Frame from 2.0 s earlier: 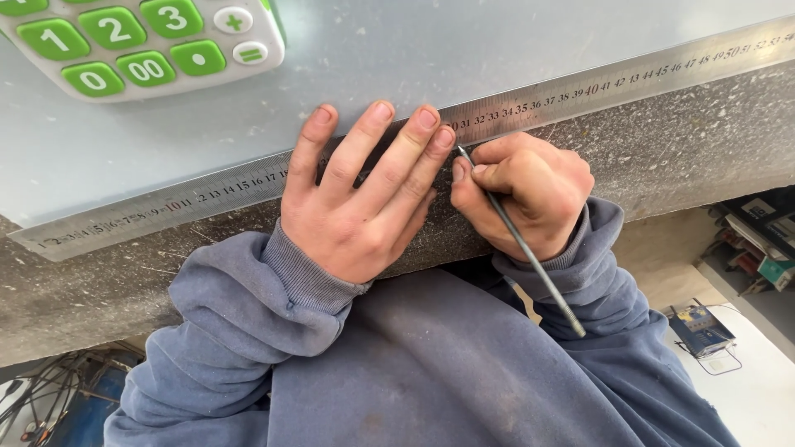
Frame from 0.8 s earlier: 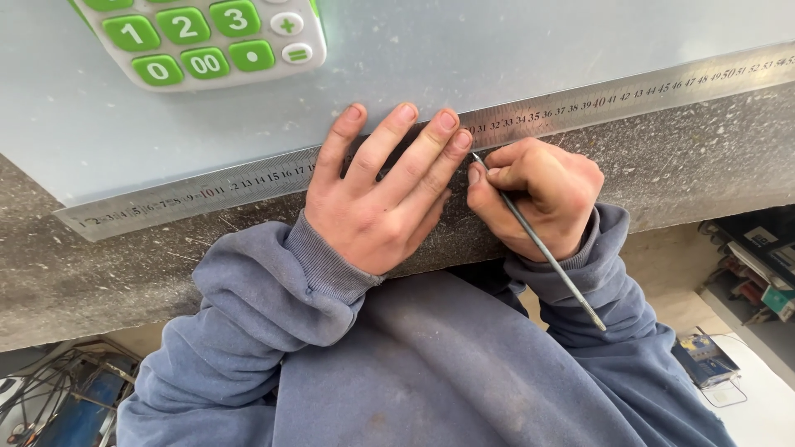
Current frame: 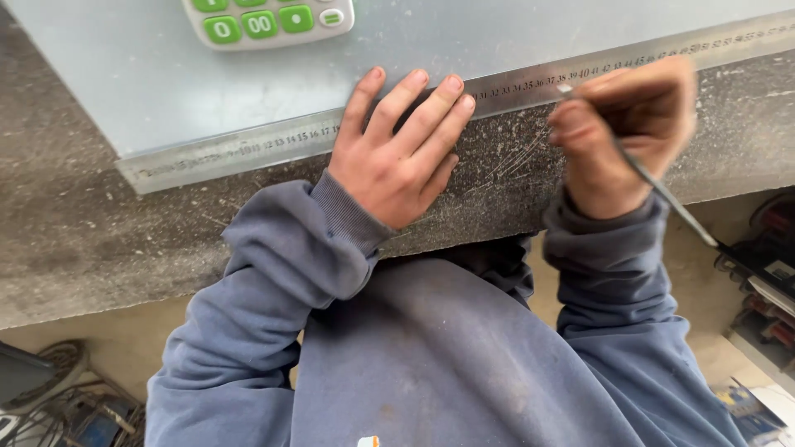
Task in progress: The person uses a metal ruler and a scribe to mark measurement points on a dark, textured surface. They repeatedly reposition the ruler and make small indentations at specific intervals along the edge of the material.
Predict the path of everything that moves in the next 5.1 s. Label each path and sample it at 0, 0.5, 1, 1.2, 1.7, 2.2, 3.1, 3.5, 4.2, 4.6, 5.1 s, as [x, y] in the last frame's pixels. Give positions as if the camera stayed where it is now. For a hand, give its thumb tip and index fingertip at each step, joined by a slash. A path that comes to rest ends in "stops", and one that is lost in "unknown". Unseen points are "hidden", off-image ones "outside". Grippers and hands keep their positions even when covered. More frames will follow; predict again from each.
thin metal scribe: [641, 169] [474, 144] [494, 153] [457, 151] [584, 177] [624, 181] [581, 184] [554, 185] [552, 183] [551, 184] [545, 187]
left hand: [442, 150]/[462, 100] [462, 234]/[479, 218] [468, 232]/[480, 220] [459, 224]/[473, 211] [451, 219]/[467, 204] [458, 146]/[475, 111] [470, 86]/[502, 61] [462, 90]/[495, 66] stops
right hand: [576, 104]/[603, 93] [407, 124]/[424, 84] [422, 131]/[419, 77] [407, 130]/[395, 82] [498, 160]/[484, 95] [532, 139]/[540, 118] [506, 134]/[525, 122] [490, 135]/[509, 126] [491, 132]/[507, 125] [492, 131]/[508, 125] [491, 132]/[507, 131]

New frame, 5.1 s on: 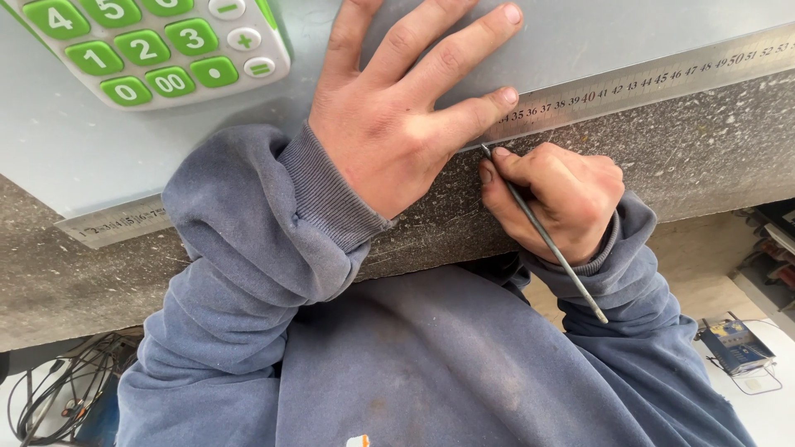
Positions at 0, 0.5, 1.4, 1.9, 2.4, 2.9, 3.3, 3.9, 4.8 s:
thin metal scribe: [544, 233] [545, 235] [452, 242] [401, 254] [630, 251] [565, 229] [569, 228] [563, 228] [552, 235]
left hand: [451, 130]/[484, 102] [451, 131]/[481, 103] [500, 109]/[522, 42] [506, 83]/[527, 45] [436, 138]/[471, 113] [429, 129]/[478, 100] stops
right hand: [484, 166]/[502, 168] [485, 169]/[501, 168] [321, 187]/[333, 165] [260, 205]/[253, 169] [532, 182]/[554, 166] [495, 159]/[514, 153] [497, 160]/[514, 149] [492, 157]/[510, 148] [495, 162]/[510, 165]

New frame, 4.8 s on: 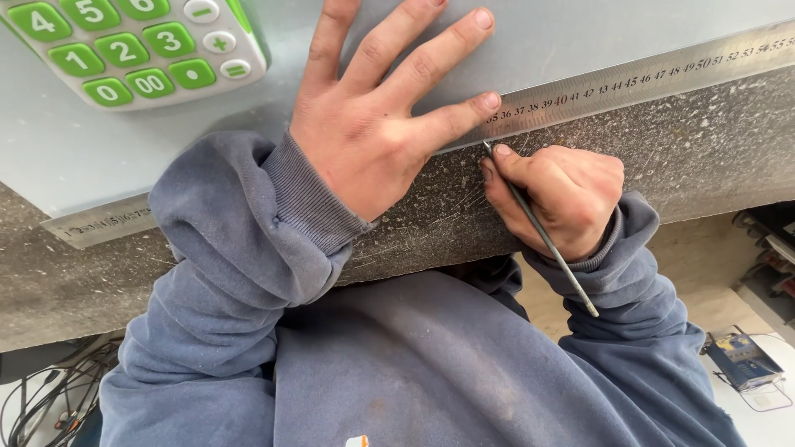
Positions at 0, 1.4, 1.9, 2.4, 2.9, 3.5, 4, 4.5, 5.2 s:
thin metal scribe: [540, 228] [539, 224] [592, 225] [425, 264] [639, 321] [607, 222] [607, 222] [600, 220] [597, 217]
left hand: [429, 135]/[473, 102] [427, 130]/[470, 103] [425, 130]/[472, 104] [361, 59]/outside [507, 142]/[536, 98] [464, 166]/[514, 103] [482, 152]/[507, 128] stops
right hand: [488, 162]/[501, 164] [485, 160]/[501, 161] [505, 166]/[523, 160] [309, 249]/[325, 218] [449, 246]/[450, 213] [533, 158]/[555, 142] [532, 159]/[555, 143] [531, 157]/[551, 140] [529, 152]/[548, 136]

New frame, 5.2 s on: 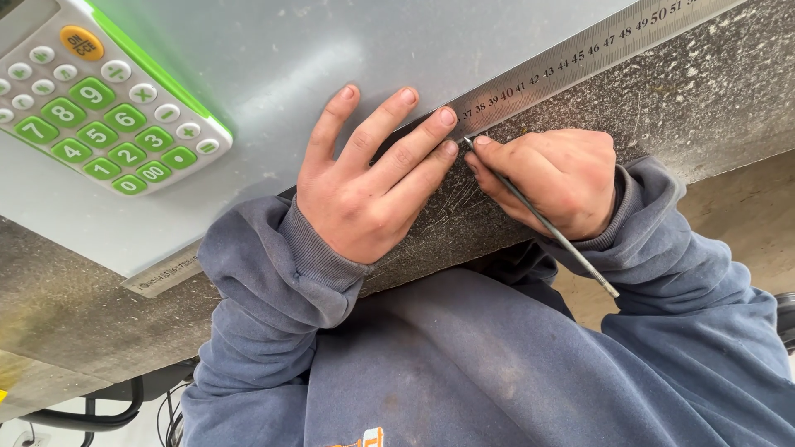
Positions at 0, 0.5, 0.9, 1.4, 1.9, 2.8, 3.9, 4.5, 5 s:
thin metal scribe: [542, 216] [531, 218] [541, 221] [537, 214] [537, 215] [540, 214] [474, 367] [310, 356] [588, 232]
left hand: [423, 167]/[440, 145] [418, 167]/[436, 145] [422, 170]/[437, 149] [417, 168]/[433, 146] [418, 168]/[435, 147] [415, 168]/[434, 148] [444, 198]/[469, 155] [465, 186]/[485, 141] [415, 208]/[428, 158]
right hand: [472, 163]/[480, 149] [469, 159]/[479, 152] [469, 166]/[482, 158] [466, 161]/[477, 151] [466, 159]/[480, 150] [466, 162]/[478, 152] [352, 307]/[339, 296] [197, 337]/[195, 311] [492, 171]/[516, 152]

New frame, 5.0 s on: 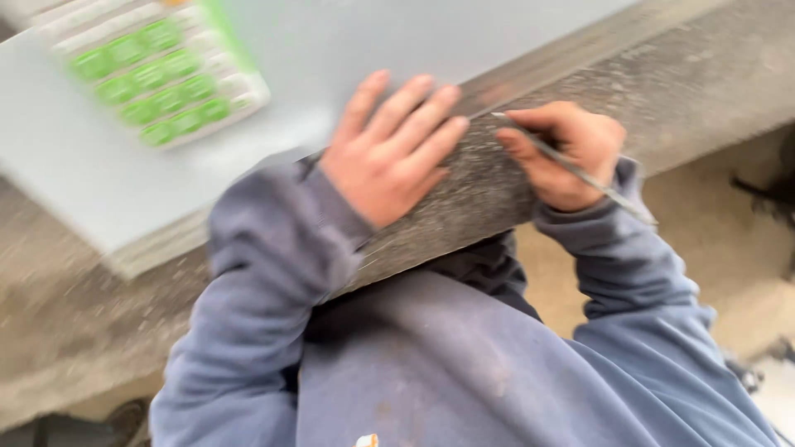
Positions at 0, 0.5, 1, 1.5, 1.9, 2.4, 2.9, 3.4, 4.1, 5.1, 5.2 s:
thin metal scribe: [575, 170] [543, 170] [542, 166] [542, 166] [539, 164] [540, 171] [546, 165] [542, 171] [542, 170] [421, 223] [387, 215]
left hand: [442, 167]/[461, 116] [439, 152]/[456, 103] [435, 150]/[451, 106] unknown
right hand: [503, 132]/[520, 117] [481, 132]/[493, 116] [481, 131]/[492, 112] [481, 129]/[491, 111] [482, 125]/[491, 114] [482, 128]/[493, 121] [481, 130]/[493, 120] [480, 129]/[496, 124] [479, 128]/[495, 124] [330, 226]/[339, 192] [300, 221]/[310, 186]

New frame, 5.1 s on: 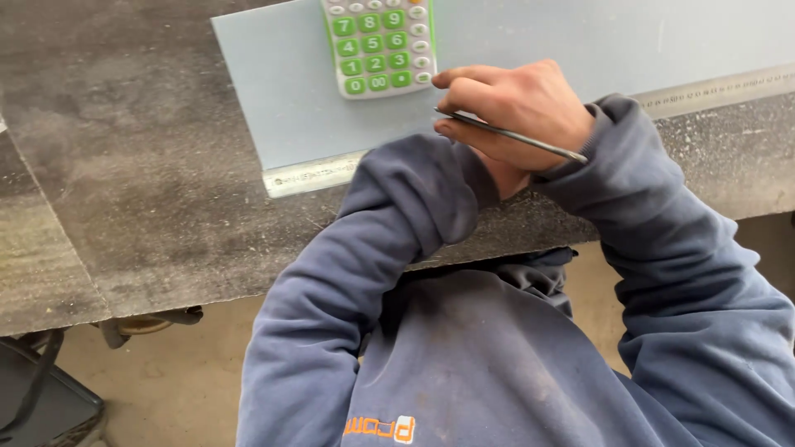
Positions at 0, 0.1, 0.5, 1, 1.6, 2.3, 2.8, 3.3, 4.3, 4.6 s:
thin metal scribe: [511, 134] [484, 131] [584, 136] [621, 157] [604, 151] [601, 147] [600, 145] [599, 146] [593, 148] [594, 152]
left hand: [553, 148]/[569, 113] [565, 146]/[581, 110] [528, 153]/[541, 113] [512, 138]/[534, 92] [516, 119]/[534, 86] stops
right hand: [445, 129]/[454, 109] [420, 128]/[431, 106] [494, 114]/[498, 89] [562, 122]/[573, 110] [550, 117]/[561, 109] [548, 115]/[561, 105] [548, 113]/[560, 103] [549, 112]/[560, 104] [548, 111]/[560, 106] [548, 117]/[559, 112]

